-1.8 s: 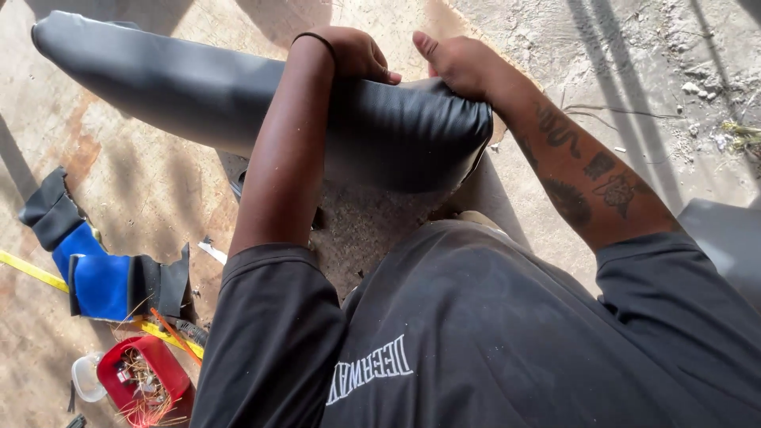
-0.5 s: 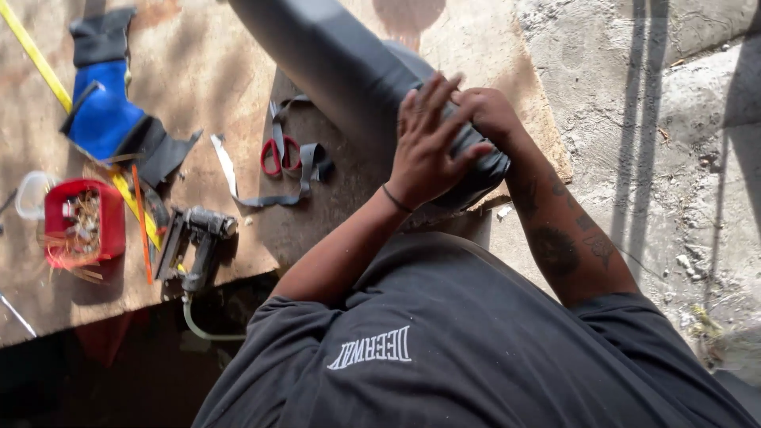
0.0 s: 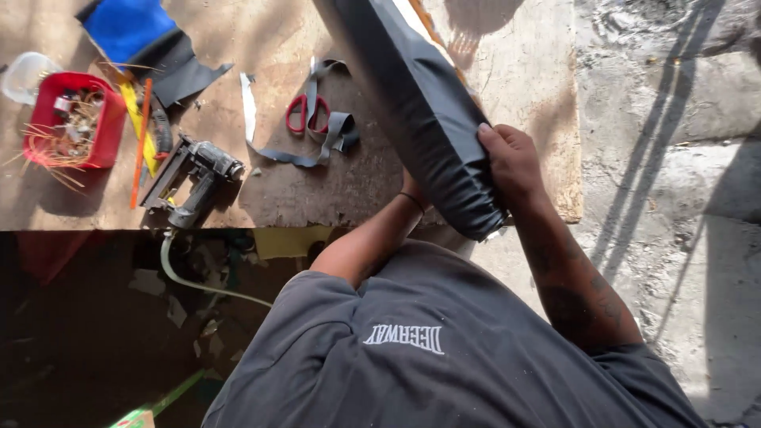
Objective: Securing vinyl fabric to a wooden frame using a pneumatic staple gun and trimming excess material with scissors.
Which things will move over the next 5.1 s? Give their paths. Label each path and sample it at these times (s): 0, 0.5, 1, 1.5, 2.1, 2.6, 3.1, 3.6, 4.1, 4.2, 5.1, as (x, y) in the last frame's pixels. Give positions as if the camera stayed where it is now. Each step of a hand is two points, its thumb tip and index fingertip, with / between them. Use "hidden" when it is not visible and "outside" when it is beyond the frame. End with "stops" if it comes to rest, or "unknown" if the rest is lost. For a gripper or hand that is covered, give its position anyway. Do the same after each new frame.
black vinyl-covered wooden seat panel: (398, 77) (535, 97) (480, 103) (424, 113) (422, 92) (422, 103) (415, 105) (416, 109) stops
pneumatic staple gun: (194, 182) (194, 182) (189, 175) (229, 140) (330, 119) (333, 145) (329, 172) (327, 192) (329, 206) stops
left hand: (410, 124)/(422, 133) (436, 160)/(445, 151) (218, 200)/(184, 166) (226, 168)/(215, 175) (314, 142)/(303, 139) (312, 162)/(302, 164) (310, 187)/(302, 191) (314, 207)/(303, 211) (314, 223)/(304, 226) stops
right hand: (488, 124)/(486, 143) (577, 109)/(571, 125) (521, 114)/(512, 126) (374, 143)/(381, 164) (370, 149)/(371, 166) (371, 148)/(371, 163) (372, 144)/(372, 159) stops

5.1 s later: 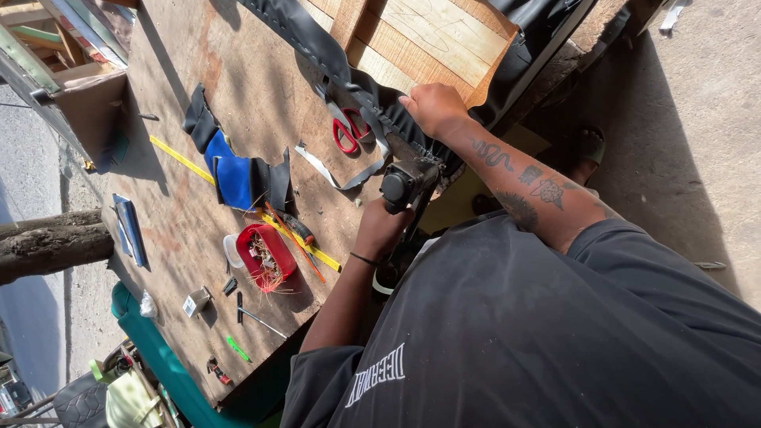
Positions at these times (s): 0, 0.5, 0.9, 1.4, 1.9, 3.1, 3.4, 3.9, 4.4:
black vinyl-covered wooden seat panel: (410, 33) (409, 35) (410, 33) (415, 36) (398, 45) outside (363, 17) (366, 48) (355, 58)
pneumatic staple gun: (407, 188) (413, 190) (388, 201) (354, 226) (359, 226) (359, 236) stops
left hand: (407, 213)/(401, 222) (416, 216)/(409, 223) (393, 224)/(386, 236) (371, 234)/(344, 223) (370, 233)/(361, 225) (399, 104)/(399, 74) (387, 117)/(397, 85) (411, 150)/(405, 139) (381, 129)/(369, 141)
right hand: (403, 98)/(418, 109) (403, 100)/(419, 110) (403, 89)/(427, 102) (406, 96)/(419, 95) outside/(415, 17) (517, 63)/(508, 29) (436, 104)/(429, 77) (406, 119)/(414, 115) (388, 122)/(412, 105)

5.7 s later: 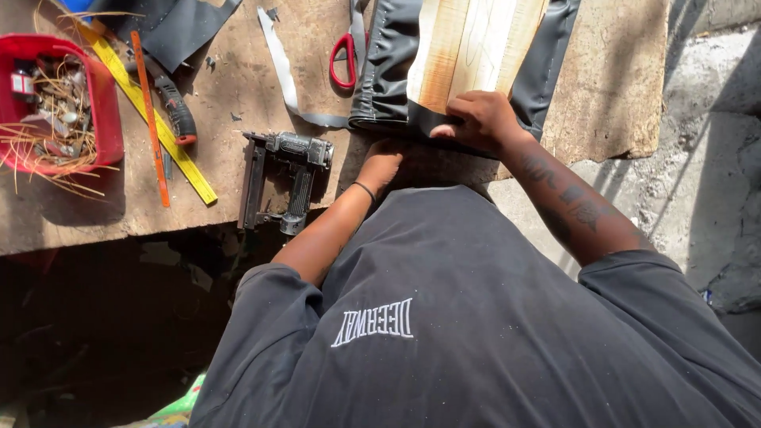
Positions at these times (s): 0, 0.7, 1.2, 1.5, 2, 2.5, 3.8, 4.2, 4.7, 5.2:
black vinyl-covered wooden seat panel: (470, 42) (484, 33) (485, 25) (491, 17) (482, 37) (483, 43) (485, 25) (483, 27) (482, 30) (471, 32)
pneumatic staple gun: (283, 178) (283, 178) (283, 178) (283, 178) (283, 178) (277, 176) (425, 173) (432, 172) (444, 183) (474, 175)
left hand: (411, 154)/(405, 160) (408, 145)/(410, 140) (405, 131)/(393, 123) (419, 110)/(409, 114) (396, 105)/(391, 107) (310, 185)/(262, 166) (424, 189)/(428, 207) (430, 191)/(435, 206) (440, 203)/(442, 213) (462, 199)/(467, 210)
right hand: (434, 131)/(459, 121) (437, 142)/(455, 126) (443, 128)/(462, 127) (444, 126)/(462, 125) (447, 124)/(415, 133) (453, 120)/(419, 128) (453, 118)/(430, 118) (452, 116)/(433, 115) (452, 109)/(431, 102) (454, 108)/(433, 87)

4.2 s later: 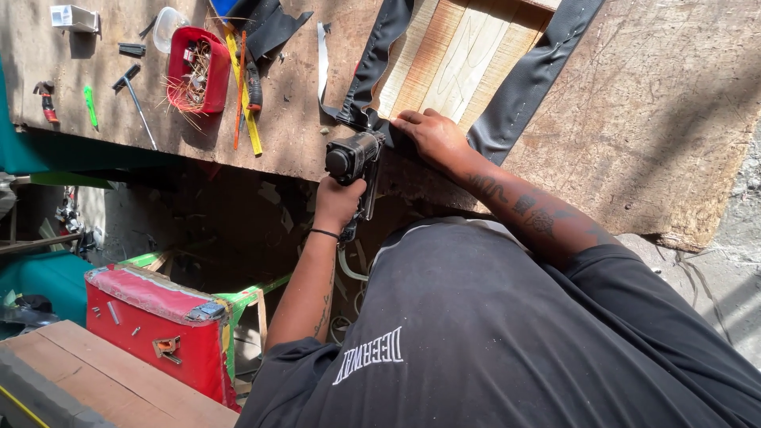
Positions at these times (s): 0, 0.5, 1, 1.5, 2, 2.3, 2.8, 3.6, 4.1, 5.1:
black vinyl-covered wooden seat panel: (470, 53) (469, 56) (464, 57) (461, 61) (461, 65) (456, 51) (447, 58) (451, 45) (476, 52) (535, 69)
pneumatic staple gun: (356, 166) (369, 180) (390, 180) (406, 193) (373, 210) (311, 209) (273, 158) (289, 131) stops
left hand: (358, 183)/(356, 196) (370, 197)/(370, 206) (389, 201)/(388, 211) (405, 214)/(392, 225) (378, 229)/(373, 241) (326, 218)/(323, 215) (289, 171)/(287, 164) (320, 102)/(322, 93) (390, 90)/(402, 78) (451, 135)/(459, 123)
right hand: (408, 128)/(396, 123) (405, 121)/(393, 111) (420, 122)/(400, 100) (433, 109)/(417, 89) (427, 104)/(417, 96) (393, 165)/(394, 116) (444, 165)/(446, 135) (497, 218)/(470, 202) unknown

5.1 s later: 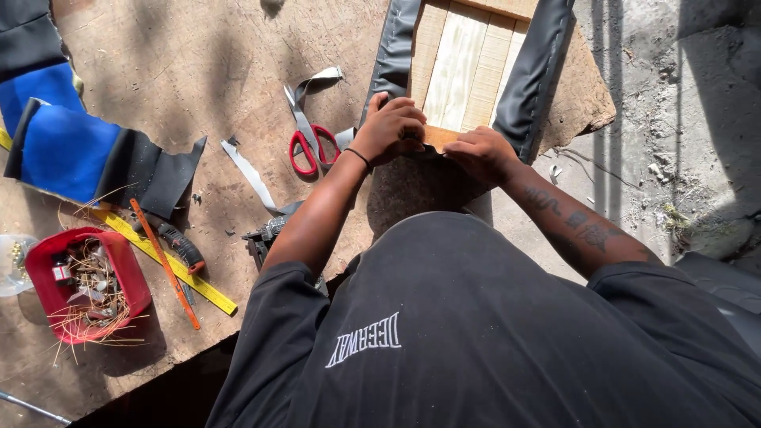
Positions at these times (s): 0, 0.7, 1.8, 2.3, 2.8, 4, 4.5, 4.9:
black vinyl-covered wooden seat panel: (473, 53) (474, 53) (467, 63) (461, 85) (476, 76) (464, 54) (474, 65) (467, 65)
pneumatic staple gun: (268, 238) (268, 238) (268, 238) (268, 238) (296, 254) (481, 176) (475, 213) (490, 199)
left hand: (425, 147)/(422, 135) (423, 155)/(420, 134) (426, 133)/(421, 130) (424, 128)/(417, 133) (340, 236)/(292, 233) (468, 198)/(478, 214) (466, 227)/(473, 238) (478, 221)/(474, 228)
right hand: (448, 151)/(443, 151) (453, 159)/(473, 157) (460, 144)/(477, 146) (459, 145)/(442, 139) (462, 142)/(440, 141) (469, 137)/(452, 120) (484, 156)/(480, 154) (466, 151)/(469, 143)

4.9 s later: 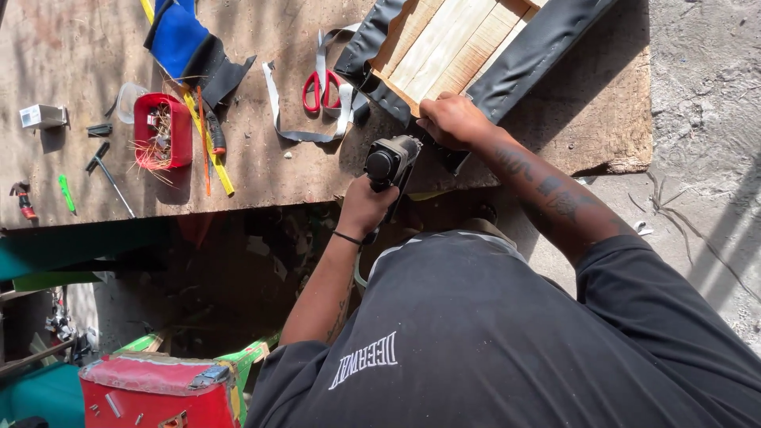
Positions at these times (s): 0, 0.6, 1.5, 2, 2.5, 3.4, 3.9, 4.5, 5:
black vinyl-covered wooden seat panel: (464, 42) (467, 40) (465, 40) (463, 42) (467, 39) (467, 16) (481, 30) (482, 17) outside
pneumatic staple gun: (392, 169) (396, 156) (390, 151) (385, 151) (383, 142) (336, 151) (369, 134) (332, 165) (308, 138)
left hand: (391, 190)/(386, 195) (389, 177)/(387, 192) (383, 172)/(381, 187) (375, 171)/(374, 184) (375, 163)/(375, 174) (355, 176)/(351, 182) (376, 163)/(369, 168) (344, 186)/(342, 193) (335, 163)/(332, 166)
right hand: (421, 126)/(429, 120) (426, 125)/(435, 119) (433, 129)/(435, 121) (425, 129)/(431, 119) (427, 129)/(431, 118) (417, 116)/(426, 101) (420, 109)/(427, 97) (372, 97)/(374, 73) (375, 84)/(387, 85)

